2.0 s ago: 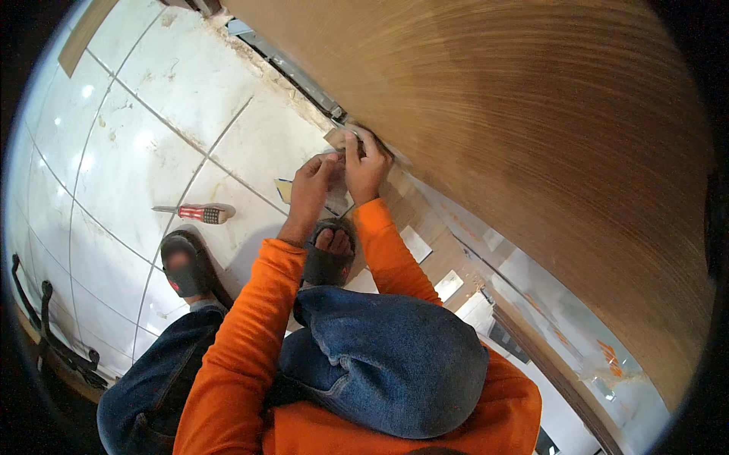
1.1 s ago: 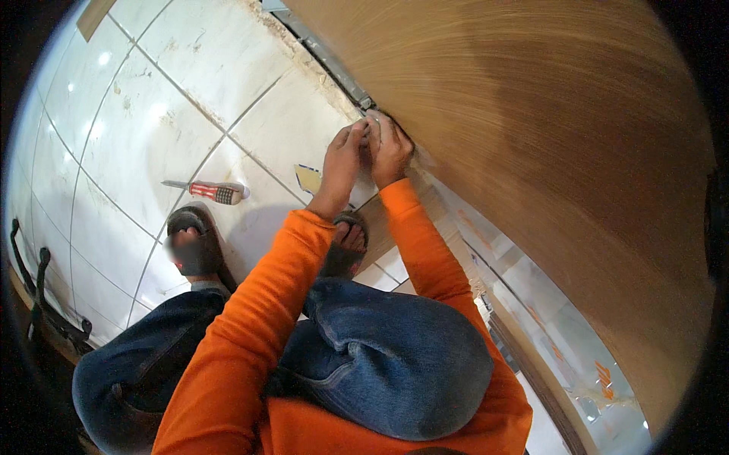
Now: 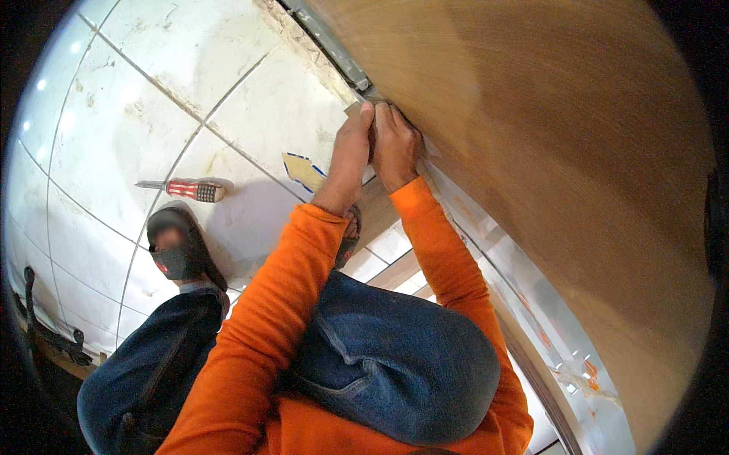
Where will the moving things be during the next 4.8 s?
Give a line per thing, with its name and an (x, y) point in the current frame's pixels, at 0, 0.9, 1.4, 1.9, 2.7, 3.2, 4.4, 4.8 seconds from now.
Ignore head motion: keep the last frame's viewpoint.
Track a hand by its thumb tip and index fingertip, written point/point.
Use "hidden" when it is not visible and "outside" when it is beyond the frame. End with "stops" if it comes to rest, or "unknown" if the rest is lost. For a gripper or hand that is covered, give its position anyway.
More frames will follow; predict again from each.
small black-handled metal tool: (370, 105) (364, 97) (361, 92) (352, 78) (385, 117) (370, 117) (357, 110) (377, 121)
left hand: (365, 108)/(382, 111) (359, 86)/(373, 82) (310, 83)/(323, 89) (310, 99)/(321, 101) (345, 116)/(354, 121) (347, 111)/(356, 112) (350, 94)/(364, 94) (354, 102)/(371, 103)
right hand: (373, 118)/(376, 109) (352, 82)/(355, 85) (349, 90)/(362, 85) (348, 74)/(351, 71) (379, 111)/(381, 106) (365, 111)/(369, 104) (363, 119)/(361, 101) (370, 122)/(376, 112)

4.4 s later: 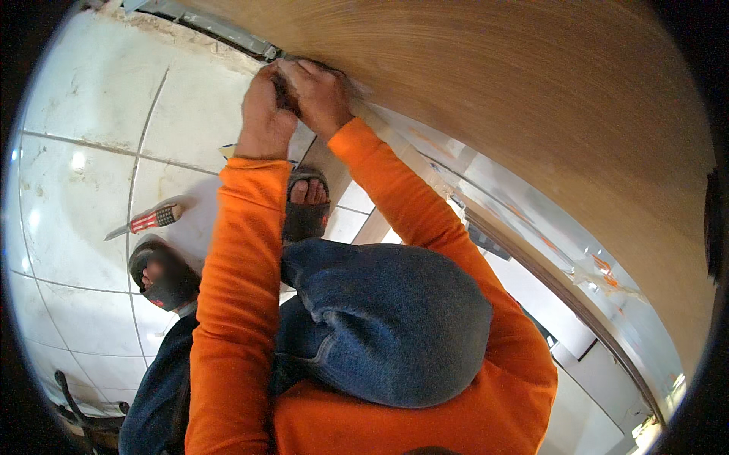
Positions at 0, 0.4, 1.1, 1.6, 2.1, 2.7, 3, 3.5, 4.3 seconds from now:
small black-handled metal tool: (285, 75) (306, 78) (293, 70) hidden hidden (265, 53) (277, 52) (266, 43) (301, 75)
left hand: (275, 64)/(289, 58) (281, 69)/(298, 64) (283, 72)/(301, 68) (246, 53)/(268, 51) (238, 42)/(257, 31) (253, 50)/(271, 59) (236, 77)/(254, 81) (209, 80)/(227, 78) (242, 86)/(255, 89)
right hand: (294, 82)/(286, 65) (300, 82)/(303, 70) (288, 74)/(295, 72) (249, 66)/(255, 61) (253, 53)/(258, 43) (269, 56)/(275, 51) (262, 55)/(269, 46) (256, 46)/(264, 42) (292, 77)/(293, 64)

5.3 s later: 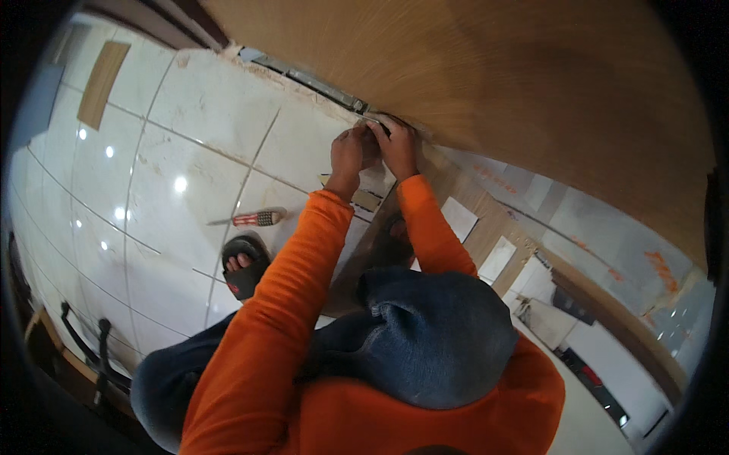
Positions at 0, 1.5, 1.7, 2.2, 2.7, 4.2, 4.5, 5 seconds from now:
small black-handled metal tool: (379, 124) (352, 109) (368, 119) (370, 118) (381, 127) (371, 123) (308, 101) (386, 133)
left hand: (356, 123)/(371, 130) (350, 108)/(359, 114) (355, 111)/(364, 118) (358, 120)/(373, 125) (364, 136)/(373, 134) (361, 126)/(383, 127) (304, 102)/(331, 94) (358, 134)/(371, 136)
right hand: (371, 123)/(372, 115) (360, 117)/(366, 116) (362, 119)/(363, 111) (369, 121)/(369, 113) (379, 127)/(373, 117) (374, 128)/(375, 124) (314, 107)/(319, 106) (378, 129)/(376, 118)

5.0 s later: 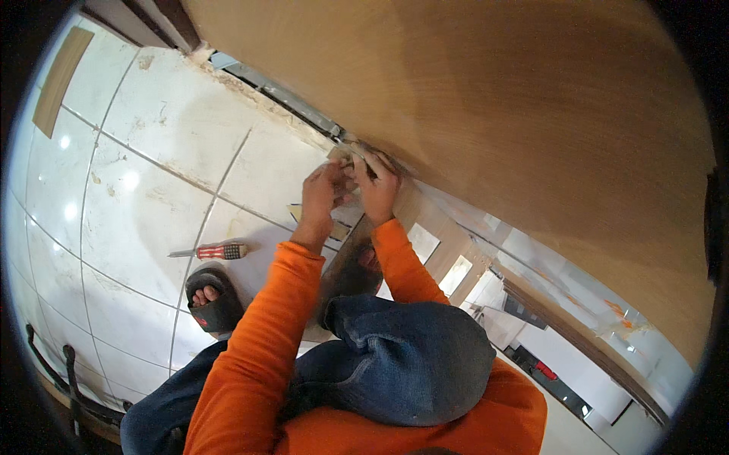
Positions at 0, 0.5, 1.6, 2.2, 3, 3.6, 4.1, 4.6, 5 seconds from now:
small black-handled metal tool: (364, 164) (357, 159) (317, 120) (360, 155) (337, 148) (354, 157) (357, 157) (351, 150) (346, 149)
left hand: (335, 162)/(346, 163) (328, 166)/(339, 165) (299, 143)/(320, 142) (331, 170)/(345, 172) (322, 149)/(341, 150) (329, 174)/(340, 177) (322, 172)/(334, 174) stops
right hand: (357, 160)/(356, 147) (354, 152)/(351, 147) (319, 127)/(325, 127) (355, 153)/(353, 145) (335, 146)/(336, 144) (351, 156)/(350, 149) (351, 153)/(351, 144) (346, 146)/(348, 142) (343, 144)/(343, 140)

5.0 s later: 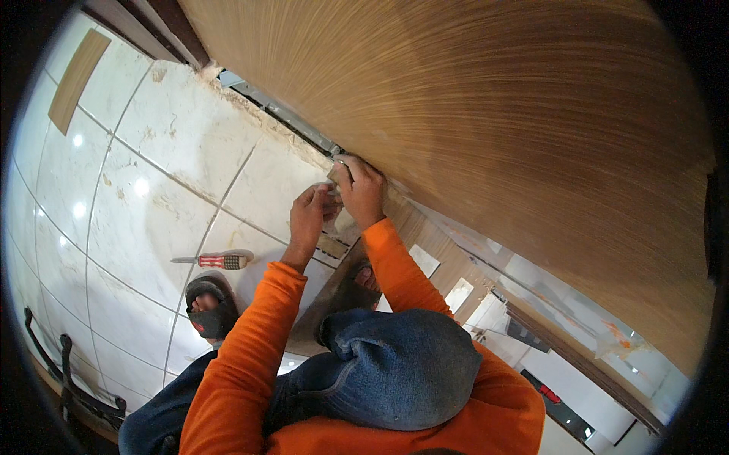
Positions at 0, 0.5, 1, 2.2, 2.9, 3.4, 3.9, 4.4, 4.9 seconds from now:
small black-handled metal tool: (345, 168) (341, 166) (331, 149) (329, 150) (336, 147) (333, 147) (330, 147) (327, 147) (323, 139)
left hand: (322, 186)/(334, 188) (323, 184)/(334, 186) (322, 148)/(308, 140) (321, 153)/(320, 147) (337, 153)/(318, 145) (326, 147)/(314, 142) (328, 145)/(314, 136) (298, 153)/(290, 147) (255, 213)/(249, 209)
right hand: (342, 163)/(343, 159) (333, 159)/(338, 160) (331, 154)/(336, 154) (331, 158)/(335, 156) (338, 163)/(338, 154) (331, 158)/(333, 153) (333, 161)/(333, 153) (321, 148)/(329, 147) (318, 140)/(326, 136)

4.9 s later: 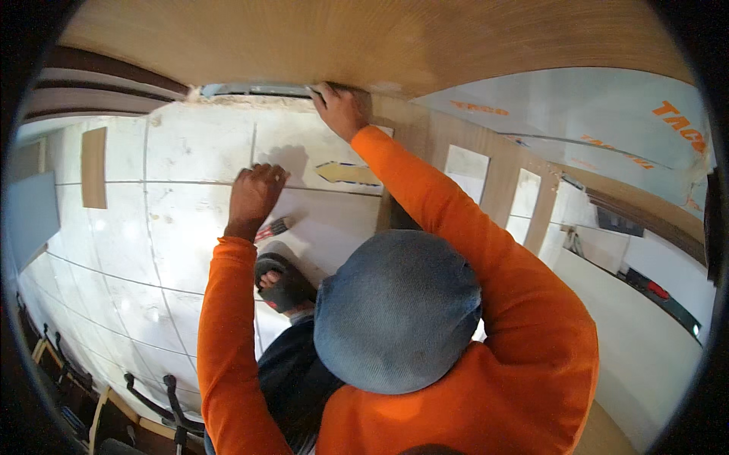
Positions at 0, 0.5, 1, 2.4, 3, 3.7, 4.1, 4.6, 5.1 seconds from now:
screwdriver with flag-pattern handle: (269, 231) (243, 217) (215, 200) outside hidden hidden hidden hidden hidden
left hand: (285, 175)/(279, 175) (293, 226)/(284, 209) (227, 211)/(228, 201) outside unknown
right hand: (312, 95)/(317, 90) (313, 109)/(316, 102) (433, 184)/(432, 173) unknown

